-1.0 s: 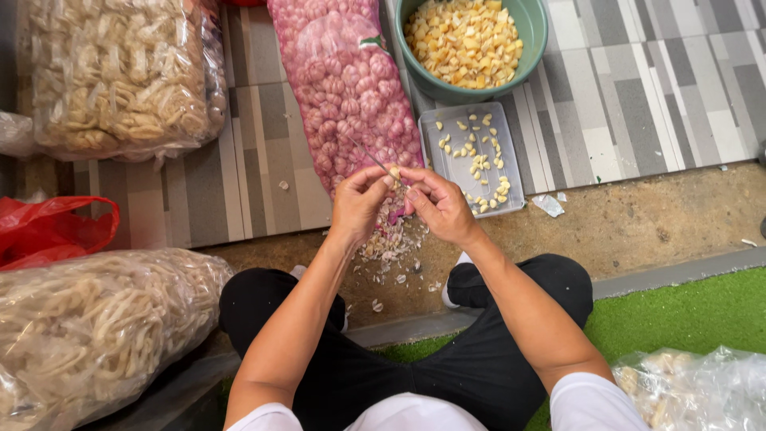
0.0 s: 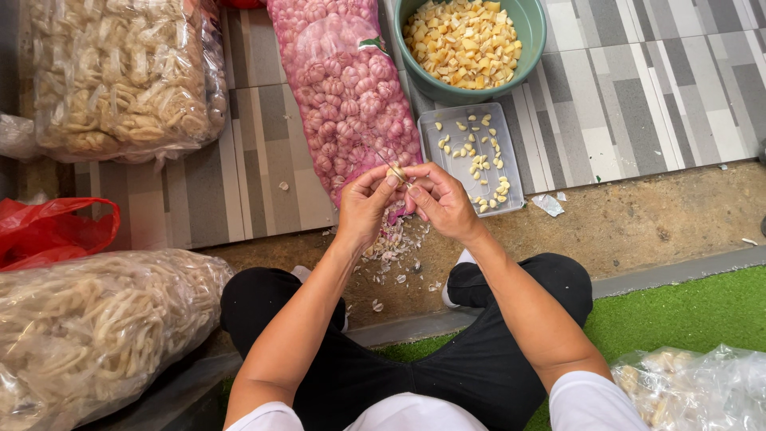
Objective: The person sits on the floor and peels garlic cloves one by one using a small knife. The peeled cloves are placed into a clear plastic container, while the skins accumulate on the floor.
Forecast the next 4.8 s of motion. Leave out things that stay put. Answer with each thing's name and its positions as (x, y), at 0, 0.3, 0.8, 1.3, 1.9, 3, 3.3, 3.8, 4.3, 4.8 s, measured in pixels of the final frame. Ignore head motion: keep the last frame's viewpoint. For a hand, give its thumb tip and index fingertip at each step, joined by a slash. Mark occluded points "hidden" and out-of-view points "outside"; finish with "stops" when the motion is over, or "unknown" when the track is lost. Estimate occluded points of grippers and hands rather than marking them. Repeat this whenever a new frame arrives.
small paring knife: (393, 171) (399, 177) (388, 162) (387, 168) (381, 163) (379, 164) (380, 166) (380, 169) (372, 165) (376, 164)
left hand: (394, 180)/(395, 165) (399, 183)/(391, 160) (391, 177)/(389, 158) (386, 174)/(393, 169) (385, 173)/(391, 167) (393, 181)/(390, 153) (393, 184)/(395, 153) (390, 181)/(390, 147) (384, 174)/(384, 143) (385, 175)/(384, 139)

